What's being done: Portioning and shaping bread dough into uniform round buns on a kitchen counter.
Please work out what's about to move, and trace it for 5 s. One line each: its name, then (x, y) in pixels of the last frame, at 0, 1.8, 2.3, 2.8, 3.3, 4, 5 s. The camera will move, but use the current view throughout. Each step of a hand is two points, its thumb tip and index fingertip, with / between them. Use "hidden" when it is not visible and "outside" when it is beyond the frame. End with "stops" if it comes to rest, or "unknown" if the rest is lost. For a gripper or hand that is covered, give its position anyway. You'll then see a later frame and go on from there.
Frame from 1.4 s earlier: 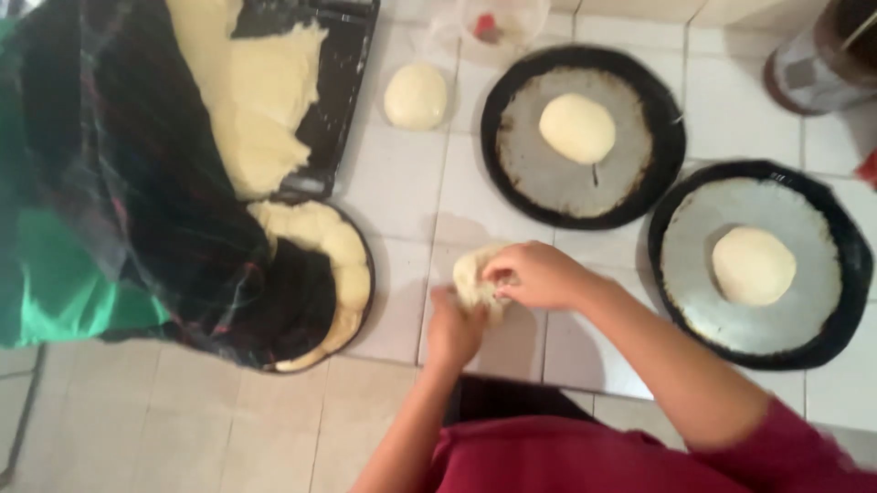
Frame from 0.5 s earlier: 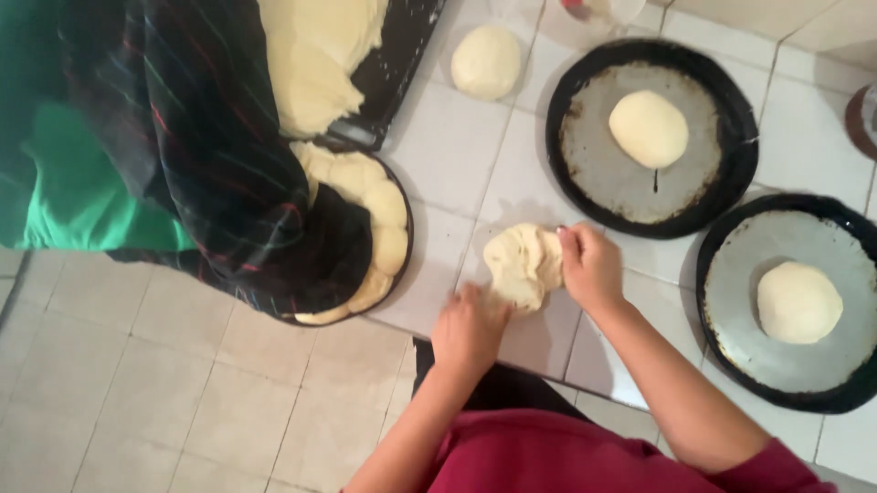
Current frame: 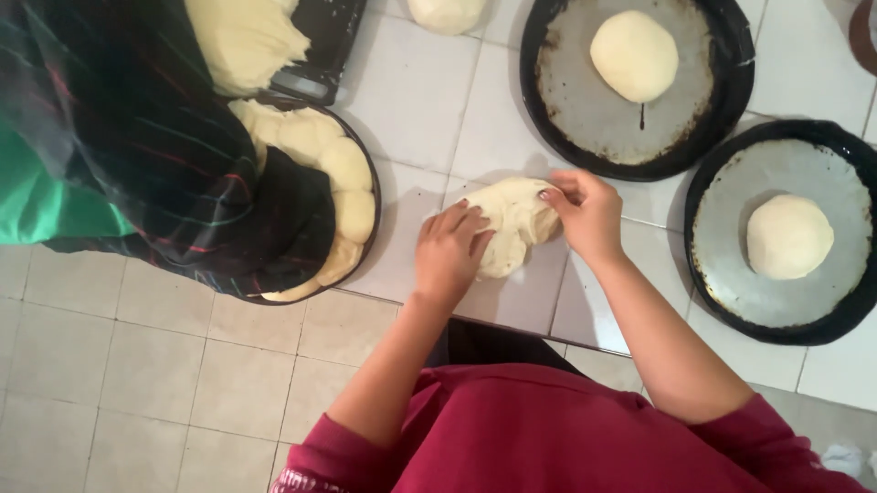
pale dough portion: (510, 223) (496, 232) (496, 232) (496, 232) (495, 245) (501, 249) (492, 244)
left hand: (490, 236)/(485, 225) (458, 225)/(445, 205) (474, 229)/(467, 206) (474, 239)/(456, 208) (474, 262)/(463, 252) (486, 242)/(471, 245) (473, 192)/(470, 190)

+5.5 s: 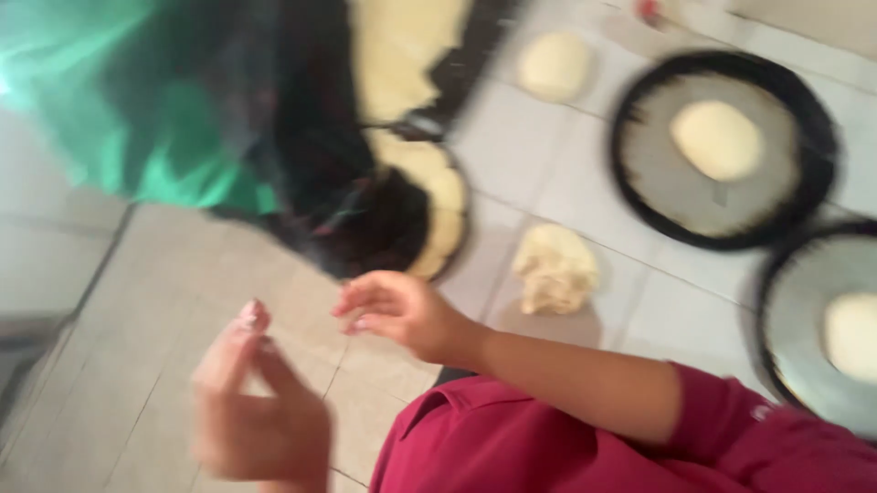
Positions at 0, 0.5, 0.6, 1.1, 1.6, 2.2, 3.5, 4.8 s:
pale dough portion: (555, 270) (555, 270) (555, 270) (555, 270) (555, 270) (563, 249) (563, 269) (554, 293)
left hand: (264, 335)/(257, 325) outside/(120, 475) (234, 449)/(204, 407) (229, 366)/(248, 269) (373, 211)/(486, 176) (563, 228)/(554, 221) (553, 325)/(564, 280) (545, 223)/(534, 183)
right hand: (358, 318)/(349, 317) (205, 418)/(228, 416) (184, 453)/(194, 433) (286, 365)/(255, 306) (734, 209)/(595, 174) (578, 244)/(578, 242) (592, 309)/(598, 271) (553, 232)/(561, 199)

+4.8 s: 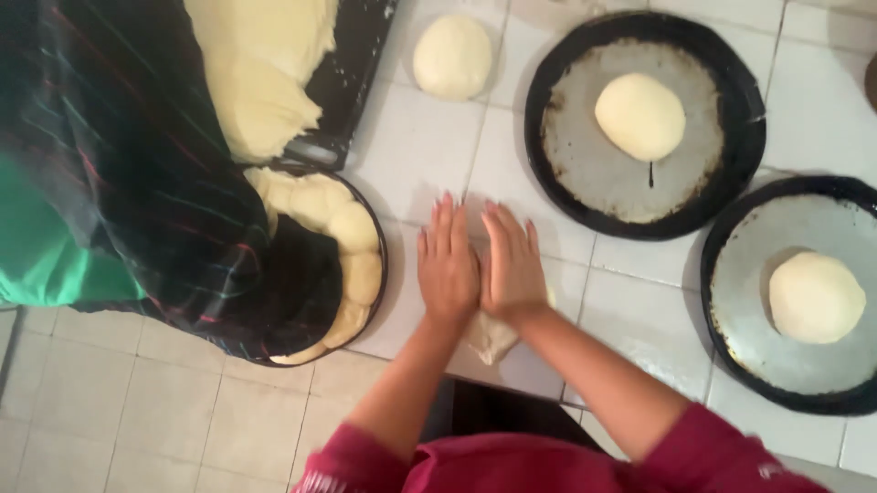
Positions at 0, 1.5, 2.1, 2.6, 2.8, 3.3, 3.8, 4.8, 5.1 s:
pale dough portion: (493, 312) (490, 188) (533, 298) (492, 283) (511, 277) (511, 284) (512, 277) (499, 214) (519, 296)
left hand: (473, 238)/(454, 195) (496, 182)/(470, 118) (513, 309)/(501, 279) (456, 285)/(451, 260) (469, 210)/(471, 186) (494, 216)/(462, 174) (508, 281)/(486, 234) (509, 226)/(485, 174) (492, 310)/(507, 273)
right hand: (483, 247)/(485, 209) (471, 173)/(497, 126) (542, 254)/(524, 243) (486, 265)/(478, 236) (511, 194)/(493, 188) (508, 225)/(513, 184) (512, 284)/(519, 246) (507, 221)/(500, 180) (551, 312)/(533, 270)

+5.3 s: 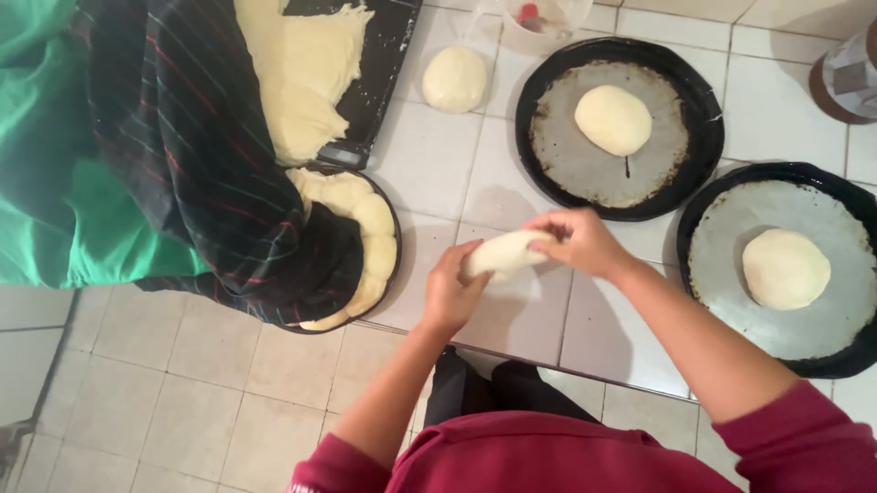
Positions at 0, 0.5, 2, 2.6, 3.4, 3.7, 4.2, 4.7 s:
pale dough portion: (507, 255) (488, 263) (504, 273) (507, 261) (490, 205) (455, 152) (436, 137) (436, 137)
pale dough portion: hidden hidden hidden hidden hidden hidden (306, 23) (326, 51)
left hand: (487, 275)/(485, 249) (489, 282)/(463, 242) (494, 313)/(506, 291) (476, 265)/(474, 250) (486, 192)/(470, 184) (456, 133)/(435, 120) outside (201, 152)/(198, 145)
right hand: (533, 246)/(523, 229) (495, 302)/(498, 262) (531, 308)/(524, 288) (536, 226)/(520, 202) (514, 191)/(512, 158) (553, 206)/(552, 179) (445, 110)/(433, 97) (299, 32)/(317, 37)

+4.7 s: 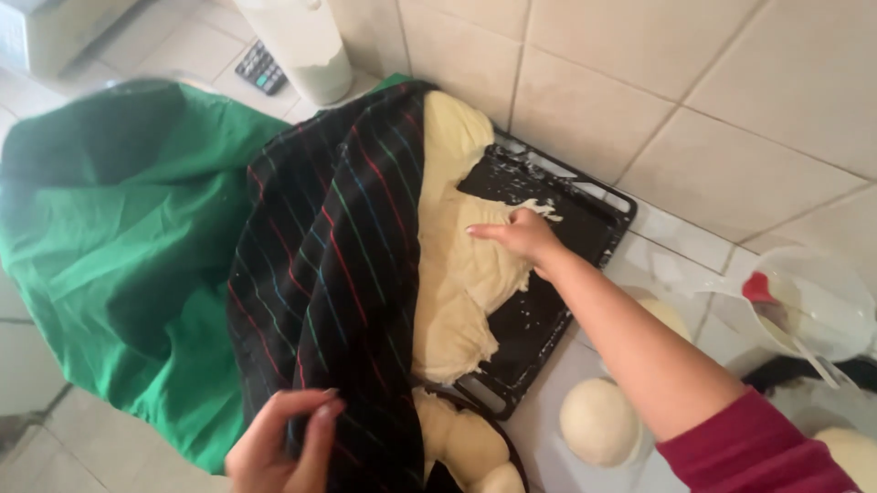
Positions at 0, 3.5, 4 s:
pale dough portion: (491, 253) outside outside
left hand: (325, 408)/(325, 398) (601, 446)/(624, 439) outside
right hand: (472, 233)/(483, 228) outside outside

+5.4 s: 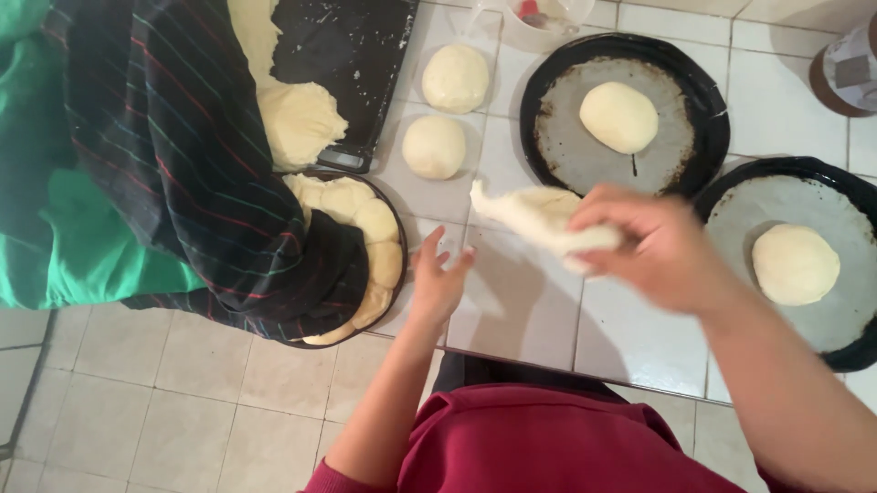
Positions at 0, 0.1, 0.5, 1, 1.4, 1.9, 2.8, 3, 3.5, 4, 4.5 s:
pale dough portion: (544, 222) (527, 233) (524, 274) (511, 273) (514, 283) (507, 256) (532, 287) (523, 275) (511, 281) (519, 283) (519, 259)
left hand: (476, 252)/(454, 226) (469, 256)/(477, 251) (518, 307)/(510, 286) (484, 282)/(509, 277) (483, 262)/(467, 232) (507, 242)/(501, 236) (495, 277)/(485, 278) (514, 297)/(514, 287) (507, 258)/(501, 261) (480, 246)/(473, 259) (500, 222)/(492, 236)
right hand: (577, 255)/(569, 231) (553, 299)/(533, 280) (534, 243)/(548, 205) (519, 310)/(510, 286) (535, 268)/(553, 244) (522, 263)/(523, 256) (575, 286)/(576, 286) (523, 307)/(526, 290) (517, 249)/(520, 255) (558, 233)/(560, 249) (541, 221)/(546, 228)

